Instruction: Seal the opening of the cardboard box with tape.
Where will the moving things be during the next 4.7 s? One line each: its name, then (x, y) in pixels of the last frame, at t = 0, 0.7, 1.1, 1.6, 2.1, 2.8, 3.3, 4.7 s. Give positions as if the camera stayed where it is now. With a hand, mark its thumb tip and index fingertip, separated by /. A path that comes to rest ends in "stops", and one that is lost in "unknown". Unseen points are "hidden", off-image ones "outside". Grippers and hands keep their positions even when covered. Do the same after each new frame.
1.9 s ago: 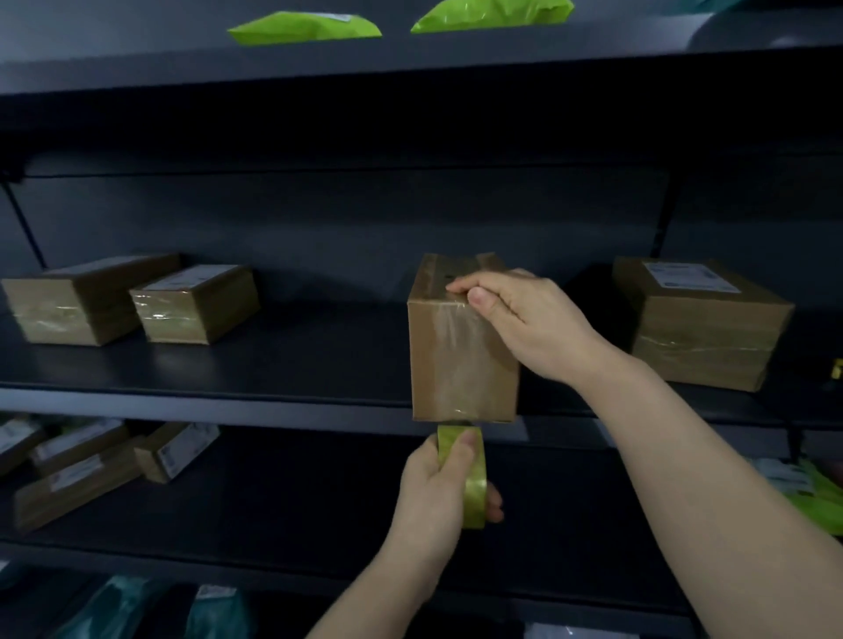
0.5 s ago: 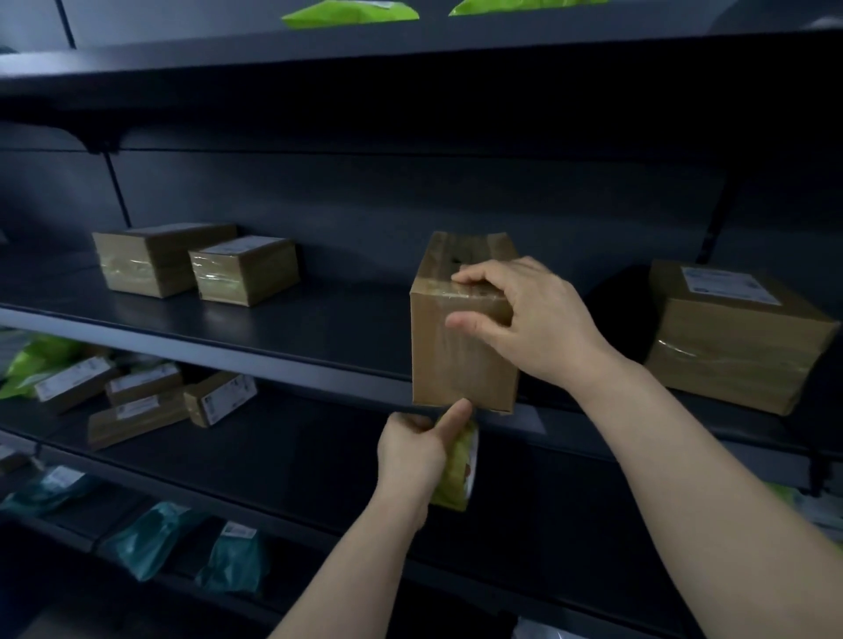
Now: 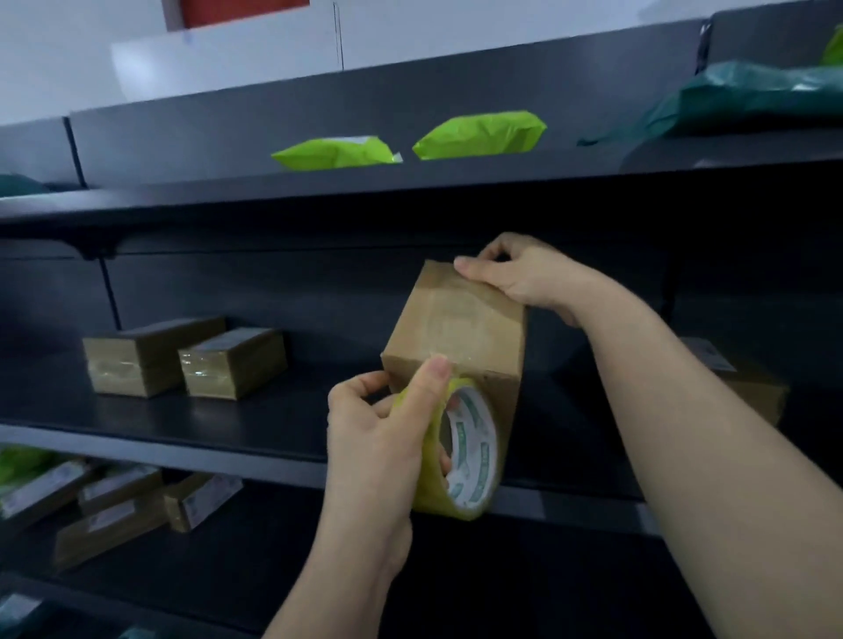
tall brown cardboard box: (457, 349) (478, 381) (468, 398) (456, 384) (459, 399) (461, 397) (467, 387) (460, 377)
yellow-green tape roll: (450, 448) (472, 349) (440, 354) (453, 515) (458, 562) (470, 580) (474, 561) (455, 502)
left hand: (441, 356)/(415, 364) (456, 280)/(442, 304) (432, 330)/(423, 296) (461, 479)/(467, 504) (457, 496)/(470, 540) (468, 509)/(471, 554) (471, 485)/(458, 541) (439, 422)/(420, 386)
right hand: (449, 257)/(473, 271) (484, 297)/(447, 295) (460, 292)/(432, 299) (467, 296)/(443, 294) (471, 296)/(444, 301) (474, 291)/(449, 299) (486, 293)/(467, 267) (487, 421)/(469, 370)

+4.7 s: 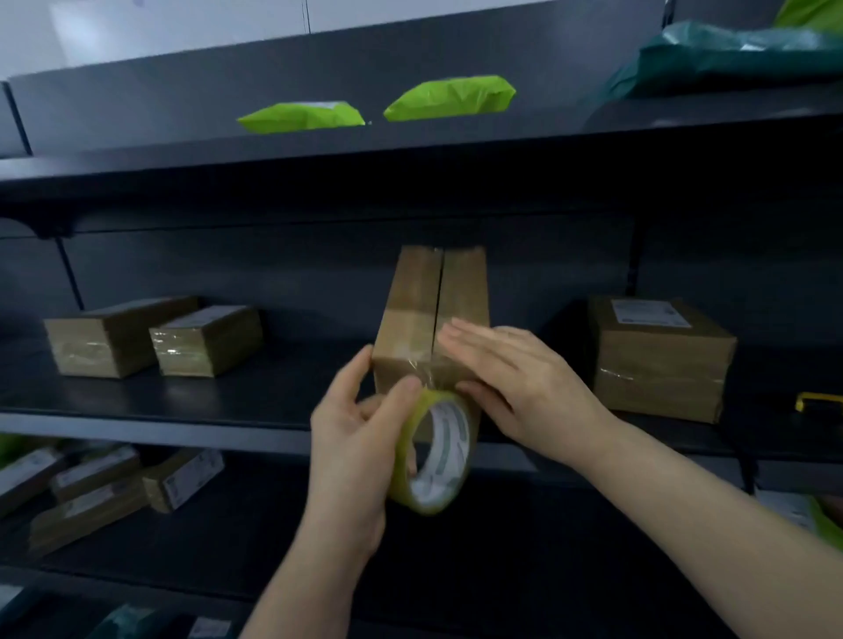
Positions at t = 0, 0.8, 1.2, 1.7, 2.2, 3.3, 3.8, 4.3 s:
tall brown cardboard box: (435, 336) (419, 355) (411, 366) (412, 376) (413, 372) (426, 316) (449, 360) (435, 358)
yellow-green tape roll: (432, 451) (402, 433) (415, 436) (424, 527) (422, 507) (426, 454) (430, 333) (433, 490)
left hand: (415, 378)/(396, 346) (404, 405)/(378, 365) (414, 407)/(429, 425) (421, 473)/(433, 507) (418, 448)/(428, 483) (429, 370)/(399, 347) (438, 278)/(401, 272) (447, 453)/(439, 491)
right hand: (462, 377)/(444, 329) (433, 360)/(403, 334) (427, 340)/(401, 334) (429, 333)/(403, 326) (431, 327)/(406, 322) (415, 351)/(485, 242) (448, 232)/(441, 270) (438, 252)/(431, 265)

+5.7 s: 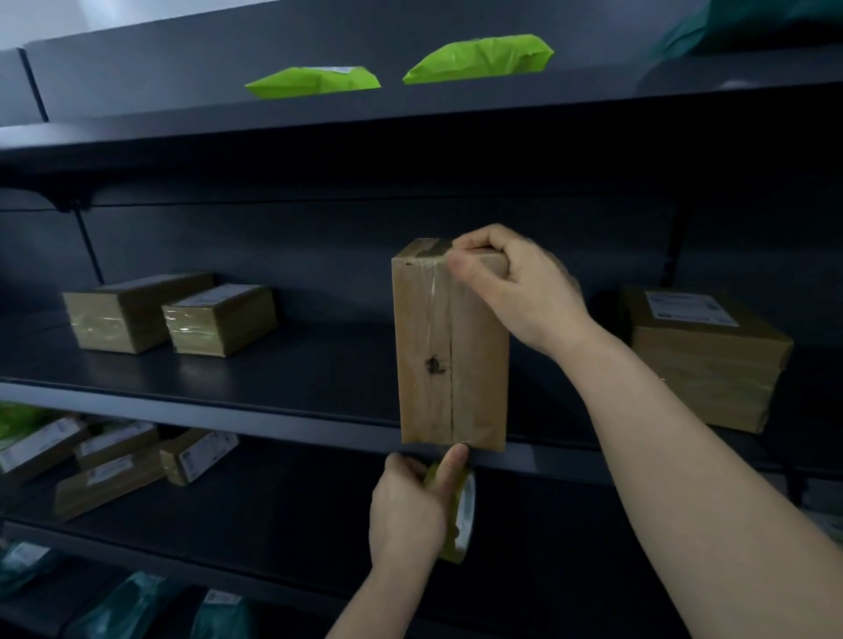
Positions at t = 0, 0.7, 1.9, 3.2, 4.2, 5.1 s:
tall brown cardboard box: (452, 345) (453, 337) (456, 365) (459, 365) (492, 342) (479, 348)
yellow-green tape roll: (454, 514) (450, 508) (450, 459) (457, 512) (467, 370) (467, 508)
left hand: (456, 439)/(429, 477) (465, 453)/(395, 416) (457, 417)/(477, 462) (468, 459)/(411, 408) (465, 287)/(480, 303) (483, 444)/(484, 485)
right hand: (443, 255)/(453, 242) (437, 435)/(509, 329) (480, 324)/(453, 325) (441, 441)/(518, 319) (486, 253)/(462, 260) (498, 251)/(490, 254)

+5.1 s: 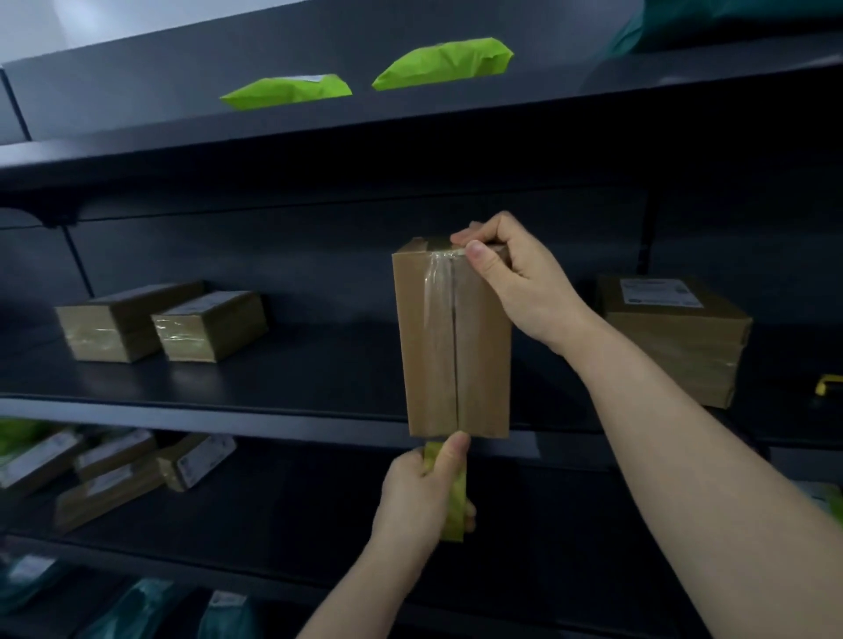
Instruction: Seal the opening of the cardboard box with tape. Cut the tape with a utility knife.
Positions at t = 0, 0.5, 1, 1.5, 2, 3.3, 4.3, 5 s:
tall brown cardboard box: (453, 339) (452, 334) (451, 333) (452, 332) (452, 325) (484, 336) (491, 334) (491, 334)
yellow-green tape roll: (448, 491) (449, 502) (458, 502) (453, 501) (453, 501) (483, 404) (496, 396) (483, 405)
yellow utility knife: (830, 385) (830, 385) (830, 385) (830, 385) (830, 385) (830, 385) (818, 410) (614, 392)
left hand: (462, 431)/(465, 470) (462, 436)/(466, 477) (471, 428)/(477, 472) (409, 366)/(394, 387) (459, 413)/(407, 353) (502, 346)/(514, 379) (507, 338)/(507, 365) (500, 344)/(472, 344)
right hand: (466, 245)/(460, 249) (465, 246)/(458, 242) (466, 262)/(469, 237) (442, 281)/(478, 229) (453, 406)/(513, 307) (488, 305)/(524, 278) (732, 366)/(750, 345) (554, 359)/(571, 347)

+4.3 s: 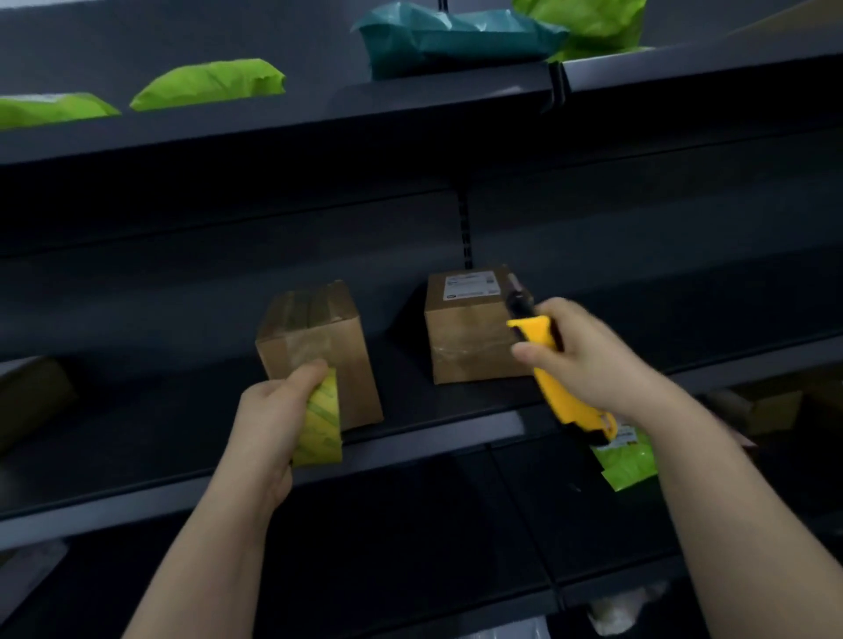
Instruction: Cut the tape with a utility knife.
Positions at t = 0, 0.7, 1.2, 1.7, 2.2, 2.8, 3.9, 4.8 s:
tall brown cardboard box: (320, 353) (320, 353) (320, 353) (320, 353) (320, 353) (320, 353) (321, 361) (340, 348)
yellow-green tape roll: (317, 419) (312, 430) (309, 437) (316, 436) (314, 434) (310, 433) (262, 448) (153, 432)
yellow utility knife: (556, 369) (399, 394) (338, 352) (339, 360) (543, 262) (577, 349) stops
left hand: (326, 357)/(329, 383) (322, 364)/(300, 369) (319, 379)/(312, 379) (315, 375)/(313, 376) (316, 373)/(313, 377) (315, 377)/(315, 380) (269, 383)/(272, 389) (161, 395)/(173, 385)
right hand: (514, 343)/(525, 322) (366, 369)/(383, 354) (346, 354)/(352, 357) (343, 363)/(360, 352) (542, 283)/(555, 248) (457, 295)/(428, 234) (278, 348)/(282, 329) (180, 396)/(175, 388)

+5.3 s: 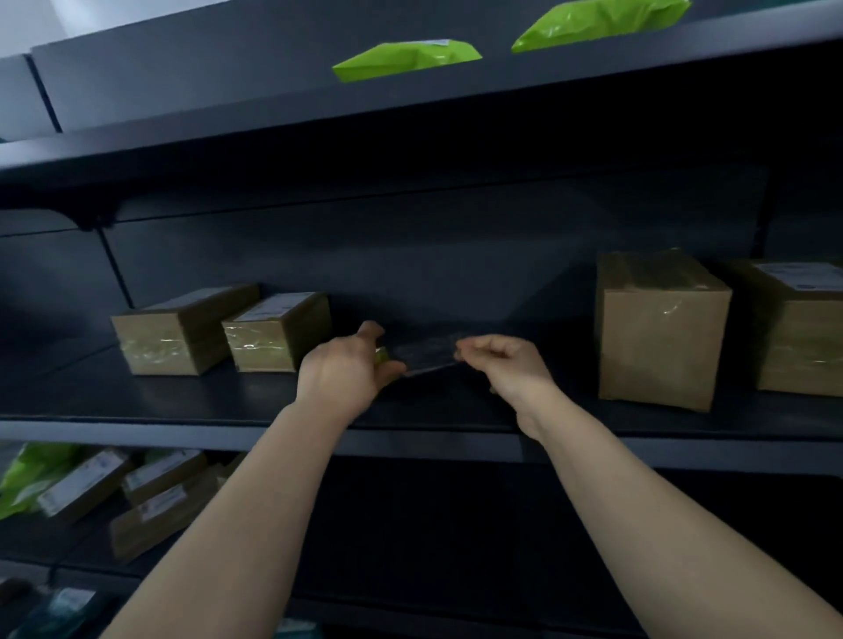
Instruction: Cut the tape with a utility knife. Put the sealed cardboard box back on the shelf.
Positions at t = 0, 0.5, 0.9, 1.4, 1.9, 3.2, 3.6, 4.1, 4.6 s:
tall brown cardboard box: (659, 329) (659, 329) (659, 329) (653, 328) (678, 259) (628, 354) (710, 336) (733, 325) (733, 325)
yellow-green tape roll: (375, 358) (304, 375) (328, 379) stops
left hand: (402, 358)/(377, 328) (379, 368)/(361, 353) (442, 336)/(421, 309) (665, 251)/(611, 249) (641, 303)/(596, 241) (607, 299)/(600, 304) (696, 290)/(686, 294) (509, 305)/(508, 301) (221, 322)/(221, 311)
right hand: (459, 346)/(454, 345) (443, 373)/(445, 352) (518, 361)/(484, 342) (707, 354)/(755, 301) (693, 294)/(726, 262) (787, 315)/(808, 282) outside (627, 297)/(606, 268) (312, 322)/(307, 293)

